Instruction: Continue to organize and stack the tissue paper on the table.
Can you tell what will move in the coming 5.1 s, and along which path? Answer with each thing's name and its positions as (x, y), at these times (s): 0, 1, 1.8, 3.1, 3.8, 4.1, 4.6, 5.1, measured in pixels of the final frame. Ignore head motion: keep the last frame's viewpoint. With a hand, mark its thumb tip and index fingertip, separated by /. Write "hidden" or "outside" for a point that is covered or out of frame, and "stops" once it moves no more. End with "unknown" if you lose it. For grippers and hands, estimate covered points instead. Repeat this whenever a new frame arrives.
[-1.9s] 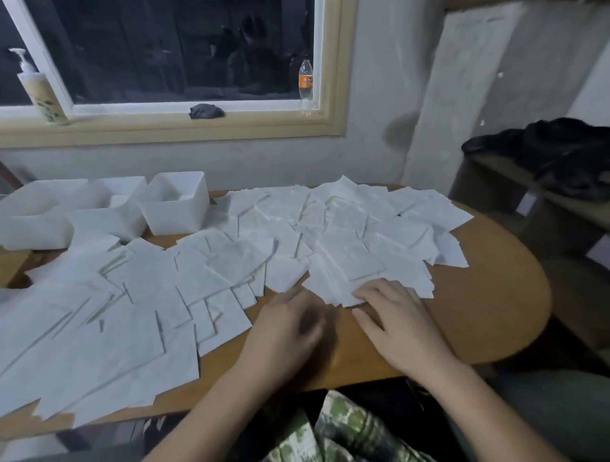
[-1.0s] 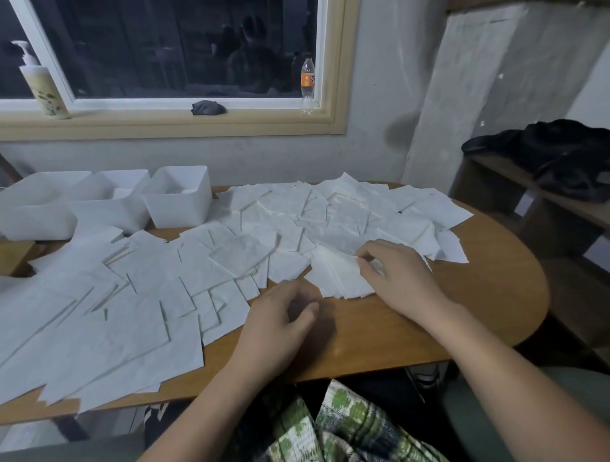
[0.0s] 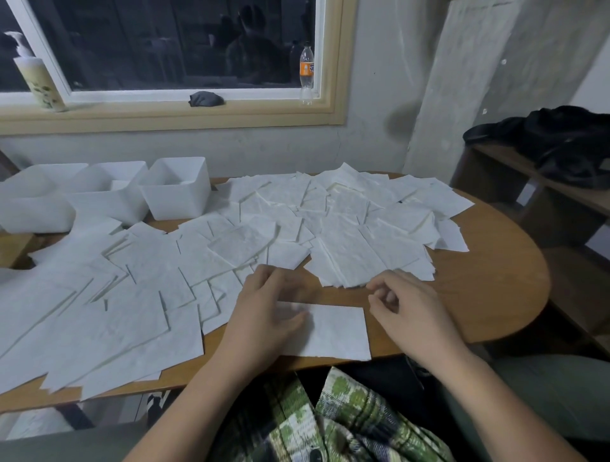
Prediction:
white tissue sheet: (351, 253) (349, 252) (340, 269) (320, 331) stops
white tissue sheet: hidden hidden hidden (348, 254) (348, 254) (343, 250) (300, 287) (315, 295)
left hand: (304, 314)/(311, 289) (304, 302)/(311, 306) (300, 287)/(291, 261) (297, 314)/(288, 303) (286, 300)/(283, 303) (284, 298)/(282, 301) (289, 286)/(278, 251) (292, 278)/(289, 285)
right hand: (374, 301)/(369, 297) (369, 272)/(365, 279) (360, 253)/(359, 260) (359, 317)/(358, 306) (357, 281)/(359, 288) (356, 274)/(358, 280) (340, 290)/(345, 295) (334, 320)/(338, 283)

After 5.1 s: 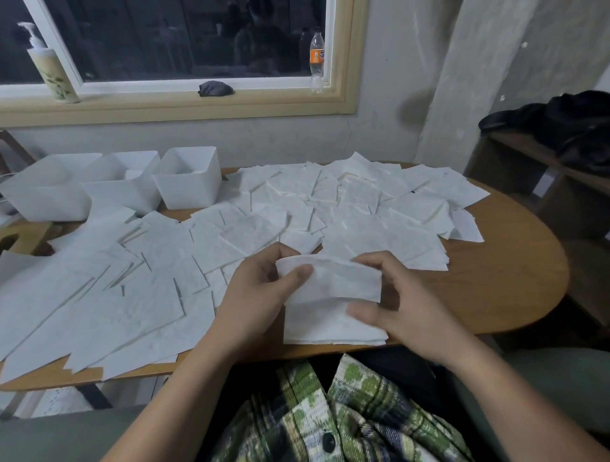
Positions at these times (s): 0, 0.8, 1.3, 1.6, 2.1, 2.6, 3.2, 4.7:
white tissue sheet: (331, 280) (335, 312) (339, 318) (339, 325) (339, 325) (339, 325) (339, 325) hidden
white tissue sheet: hidden hidden (365, 240) (365, 240) (363, 242) (339, 267) (329, 300) (335, 317)
left hand: (305, 265)/(302, 272) (312, 293)/(302, 289) (313, 301)/(300, 279) (306, 294)/(300, 282) (304, 293)/(302, 289) (314, 295)/(300, 254) (302, 284)/(303, 284) (302, 298)/(292, 283)
right hand: (348, 306)/(351, 271) (365, 313)/(365, 276) (370, 300)/(370, 276) (369, 277)/(374, 267) (384, 262)/(382, 266) (358, 260)/(356, 264) (358, 278)/(361, 260) (367, 287)/(374, 281)

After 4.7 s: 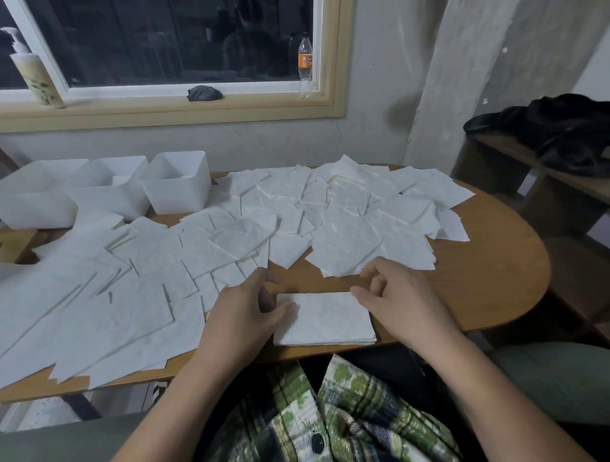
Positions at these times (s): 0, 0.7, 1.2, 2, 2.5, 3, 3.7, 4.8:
white tissue sheet: (340, 246) (335, 239) (314, 272) (323, 302) (323, 318) (324, 319) (324, 319) hidden
white tissue sheet: hidden hidden hidden (332, 251) (332, 251) (332, 251) (327, 244) (309, 306)
left hand: (292, 301)/(282, 286) (282, 293)/(278, 291) (299, 292)/(290, 266) (294, 289)/(293, 292) (297, 299)/(292, 294) (285, 296)/(282, 293) (285, 292)/(281, 294) (276, 282)/(263, 290)
right hand: (356, 288)/(363, 282) (344, 261)/(346, 268) (340, 244)/(339, 252) (355, 287)/(361, 290) (355, 314)/(359, 284) (346, 283)/(347, 277) (334, 267)/(335, 273) (328, 332)/(339, 304)

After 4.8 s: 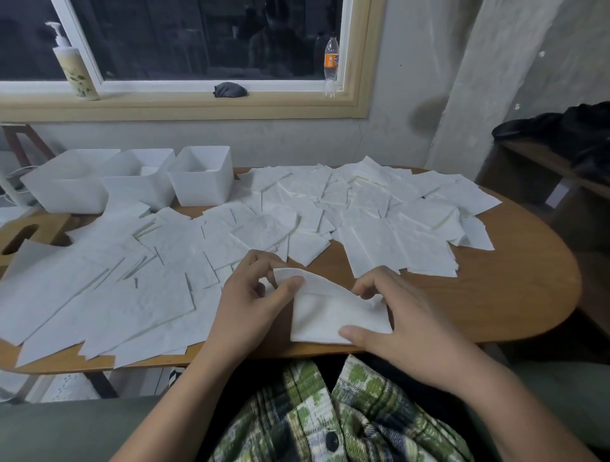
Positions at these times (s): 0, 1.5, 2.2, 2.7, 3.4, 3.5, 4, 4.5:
white tissue sheet: (334, 303) (348, 318) (344, 322) (344, 322) (344, 322) hidden hidden hidden
white tissue sheet: (362, 248) (362, 248) (365, 244) (350, 253) (338, 304) (342, 302) (344, 308) (345, 317)
left hand: (296, 278)/(283, 286) (306, 299)/(304, 281) (302, 298)/(304, 284) (301, 293)/(298, 278) (296, 286)/(289, 296) (298, 281)/(290, 291) (293, 292)/(286, 309) (297, 301)/(284, 315)
right hand: (347, 331)/(359, 304) (378, 314)/(383, 282) (369, 270)/(368, 276) (368, 265)/(370, 273) (373, 315)/(378, 292) (376, 306)/(382, 289) (378, 299)/(387, 279) (377, 306)/(383, 291)

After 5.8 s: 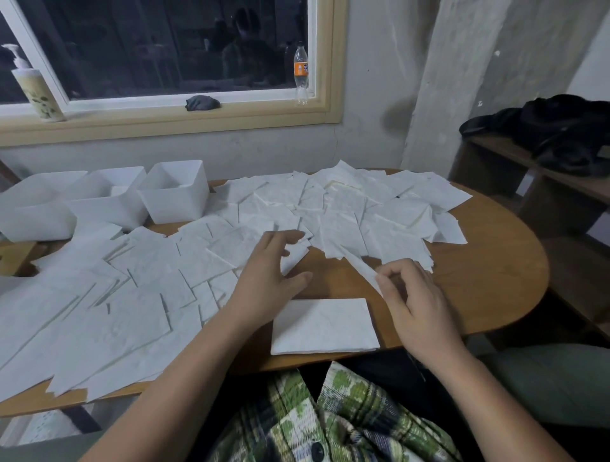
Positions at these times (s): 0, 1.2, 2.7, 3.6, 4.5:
white tissue sheet: (363, 268) (335, 285) (323, 329) stops
white tissue sheet: hidden (344, 235) (344, 235) (343, 242) (316, 287)
left hand: (309, 274)/(303, 234) (323, 269)/(311, 270) (290, 293)/(290, 293) (286, 289)/(284, 275) (288, 276)/(286, 278)
right hand: (383, 279)/(382, 282) (369, 301)/(375, 265) (369, 262)/(368, 251) (360, 255)/(359, 260) (349, 279)/(351, 277)

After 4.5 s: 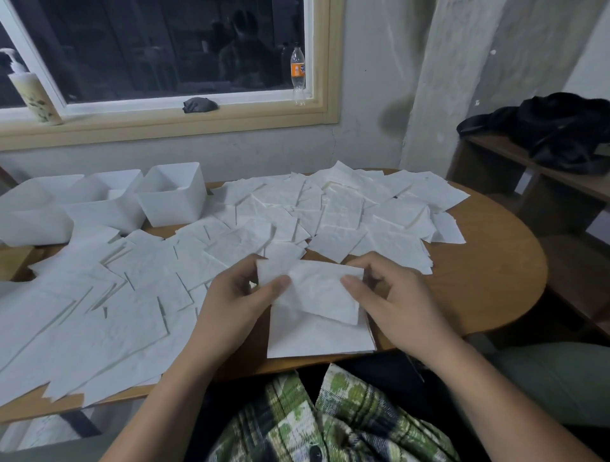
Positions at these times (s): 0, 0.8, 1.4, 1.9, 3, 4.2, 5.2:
white tissue sheet: (313, 289) (319, 327) (320, 328) (320, 328) (320, 328) hidden hidden
white tissue sheet: (335, 242) (335, 242) (335, 242) (330, 249) (306, 278) (319, 326) (319, 326)
white tissue sheet: hidden hidden hidden hidden (359, 241) (359, 241) (339, 250)
left hand: (284, 279)/(282, 280) (294, 319)/(279, 295) (279, 301)/(278, 294) (276, 298)/(276, 296) (271, 281)/(271, 284) (284, 305)/(279, 295) (275, 296)/(273, 289)
right hand: (346, 281)/(347, 279) (346, 308)/(351, 291) (337, 262)/(336, 249) (339, 262)/(342, 269) (342, 281)/(341, 273) (360, 300)/(365, 296) (355, 261)/(355, 269)

